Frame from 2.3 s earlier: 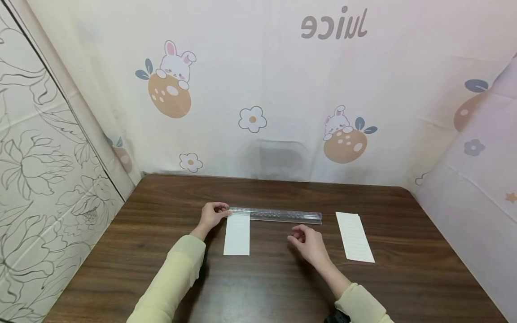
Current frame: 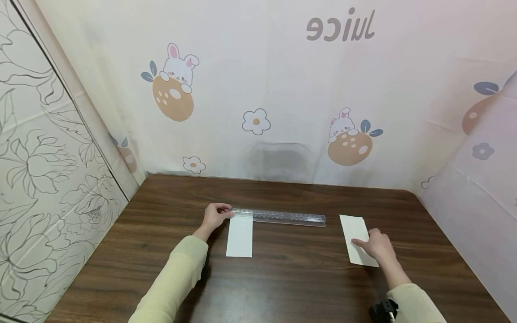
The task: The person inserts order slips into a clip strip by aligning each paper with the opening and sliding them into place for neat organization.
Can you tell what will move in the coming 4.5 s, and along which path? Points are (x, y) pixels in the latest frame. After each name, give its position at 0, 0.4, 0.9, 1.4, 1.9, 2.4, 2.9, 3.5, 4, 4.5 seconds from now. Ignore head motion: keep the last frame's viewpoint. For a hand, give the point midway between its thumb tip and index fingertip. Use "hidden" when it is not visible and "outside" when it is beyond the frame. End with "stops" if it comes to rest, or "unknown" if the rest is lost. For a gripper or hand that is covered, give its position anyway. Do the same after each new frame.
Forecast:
white lined order slip: (359, 240) (359, 240) (359, 240) (358, 240) (361, 237) (362, 235) (356, 235) (346, 240) (342, 242) (336, 242)
right hand: (372, 238) (372, 242) (373, 242) (379, 241) (383, 238) (385, 234) (378, 235) (368, 240) (361, 244) (354, 243)

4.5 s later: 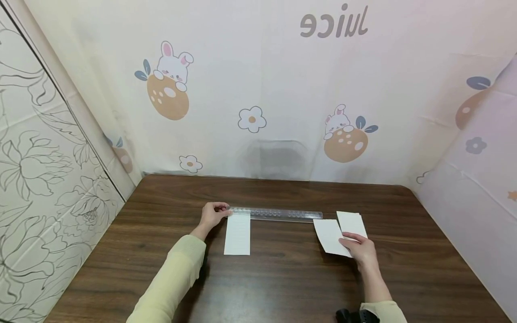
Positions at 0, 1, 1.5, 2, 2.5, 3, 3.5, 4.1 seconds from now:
white lined order slip: (333, 238) (325, 235) (322, 233) (319, 233) (318, 233) (316, 233) (314, 233) (310, 233)
right hand: (351, 239) (345, 237) (341, 235) (339, 235) (336, 234) (334, 234) (332, 233) (328, 232)

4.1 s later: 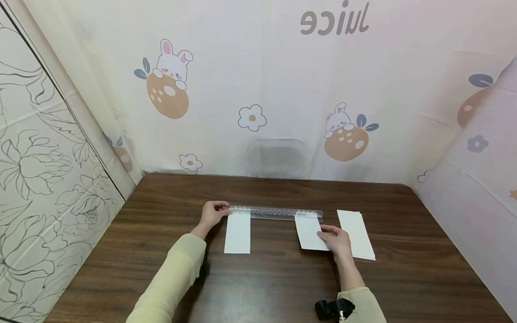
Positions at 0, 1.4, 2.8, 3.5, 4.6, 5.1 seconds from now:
white lined order slip: (310, 231) (301, 232) (293, 232) (289, 232) (284, 232) (281, 232)
right hand: (329, 231) (319, 231) (311, 231) (307, 232) (302, 232) (299, 232)

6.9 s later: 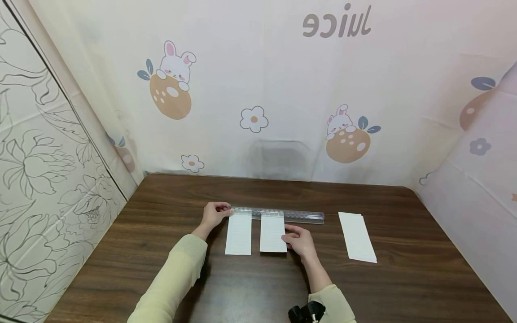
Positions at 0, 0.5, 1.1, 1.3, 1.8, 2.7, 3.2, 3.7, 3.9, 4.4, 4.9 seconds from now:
right hand: (291, 233) (289, 233) (286, 233) (285, 233) (283, 233) (285, 233) (301, 229) (329, 223) (341, 222) (364, 226) (371, 233)

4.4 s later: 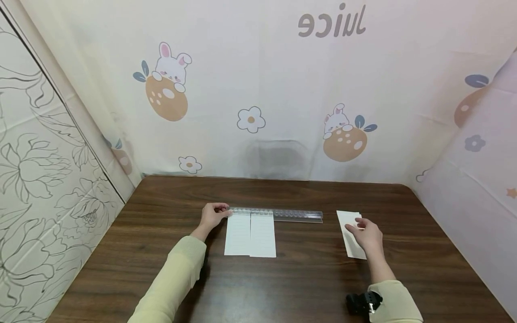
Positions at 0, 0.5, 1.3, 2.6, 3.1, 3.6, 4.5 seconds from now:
right hand: (362, 224) (369, 231) (369, 236) (369, 237) (371, 236) (374, 236) (381, 232)

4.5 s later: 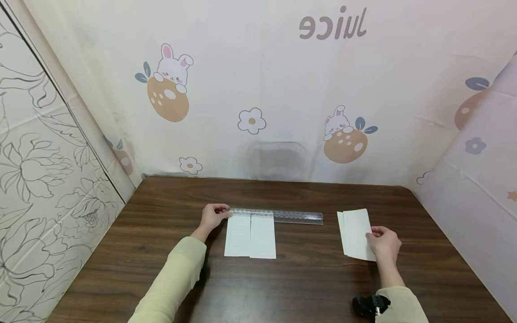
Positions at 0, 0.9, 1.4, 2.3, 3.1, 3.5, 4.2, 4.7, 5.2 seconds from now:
white lined order slip: (359, 235) (352, 232) (345, 235) (338, 237) (330, 235) (326, 235) (321, 235) (317, 235) (314, 236)
right hand: (381, 234) (373, 229) (366, 231) (358, 236) (350, 234) (345, 232) (339, 232) (336, 232) (333, 232)

